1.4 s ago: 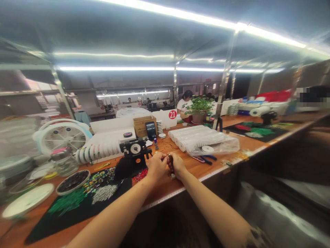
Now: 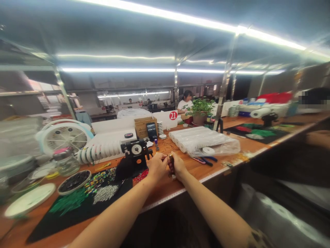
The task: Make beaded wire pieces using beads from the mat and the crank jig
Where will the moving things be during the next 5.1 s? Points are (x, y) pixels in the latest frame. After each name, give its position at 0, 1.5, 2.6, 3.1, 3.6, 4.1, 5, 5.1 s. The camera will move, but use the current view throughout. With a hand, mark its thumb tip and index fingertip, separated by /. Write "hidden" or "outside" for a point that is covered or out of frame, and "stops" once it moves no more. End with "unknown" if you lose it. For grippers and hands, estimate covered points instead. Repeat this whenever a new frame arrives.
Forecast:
yellow cutter: (171, 163) (187, 168) stops
thin beaded wire: (168, 158) (139, 219) (131, 240) (135, 244) (134, 245) (133, 236) (129, 242) (129, 242)
left hand: (167, 158)/(169, 161) (134, 202)/(131, 202) (129, 225)/(126, 238) outside outside (135, 246)/outside outside outside
right hand: (172, 152)/(169, 162) (148, 227)/(144, 239) outside (142, 239)/outside (143, 233)/outside (140, 227)/(138, 241) (129, 244)/outside (131, 243)/outside

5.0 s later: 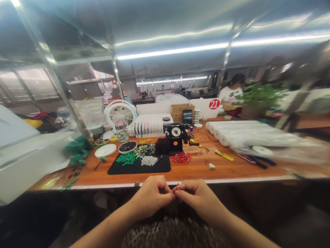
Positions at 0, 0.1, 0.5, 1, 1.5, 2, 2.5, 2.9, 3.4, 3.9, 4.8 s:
thin beaded wire: (173, 191) (173, 191) (173, 192) (174, 188) (173, 188) (163, 191) (136, 191) (130, 194) (128, 195) (128, 194) (133, 197)
left hand: (173, 195)/(172, 201) (173, 196)/(172, 201) (174, 196)/(172, 201) (174, 190)/(170, 197) (172, 188)/(167, 195) (163, 192)/(161, 199) (132, 192)/(131, 199) (126, 195)/(124, 204) (125, 195)/(121, 205) (125, 194)/(121, 204) (130, 198)/(125, 207)
right hand: (175, 192)/(172, 198) (176, 192)/(173, 200) (177, 193)/(178, 203) (177, 188)/(178, 194) (175, 190)/(178, 194) (164, 192)/(168, 195) (150, 156)/(151, 156) (146, 156)/(148, 154) (145, 156)/(146, 153) (147, 154)/(149, 152) (167, 157)/(166, 158)

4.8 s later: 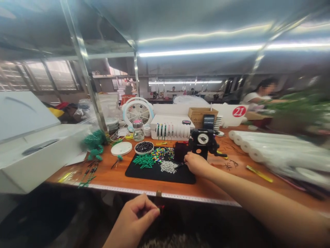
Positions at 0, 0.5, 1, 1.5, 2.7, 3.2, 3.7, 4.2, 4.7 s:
thin beaded wire: (162, 208) (162, 210) (169, 174) (176, 167) (177, 120) (172, 122) (173, 134) (173, 138) (173, 140)
left hand: (159, 209)/(153, 219) (159, 209)/(153, 221) (168, 171)/(164, 179) (175, 161)/(171, 167) (173, 123)/(171, 129) (171, 122)/(170, 126) (172, 136)/(172, 139) (169, 139)/(167, 142) (170, 141)/(170, 146)
right hand: (188, 162)/(186, 163) (183, 162)/(182, 163) (186, 158)/(186, 161) (188, 164)/(187, 166) (184, 115)/(183, 116) (176, 121)/(175, 122) (176, 120)/(174, 122) (175, 120)/(172, 122) (177, 122)/(171, 123)

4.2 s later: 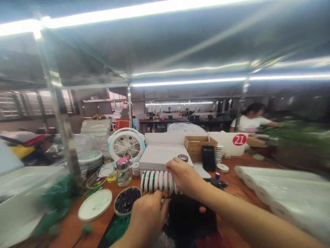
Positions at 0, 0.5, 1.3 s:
thin beaded wire: (170, 195) (170, 197) (169, 204)
left hand: (164, 199)/(162, 202) (165, 201)/(166, 208) (163, 208)/(159, 211)

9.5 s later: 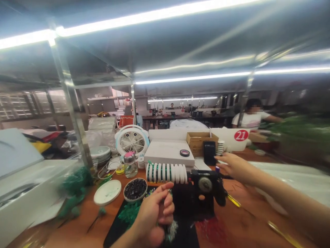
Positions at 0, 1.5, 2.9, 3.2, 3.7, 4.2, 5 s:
thin beaded wire: (172, 180) (167, 178) (168, 172) (168, 172) hidden hidden hidden
left hand: (168, 189)/(170, 185) (167, 182)/(174, 190) (167, 172)/(175, 186) (166, 178)/(174, 188) (154, 171)/(151, 165) (166, 169)/(162, 156) (166, 169)/(163, 158)

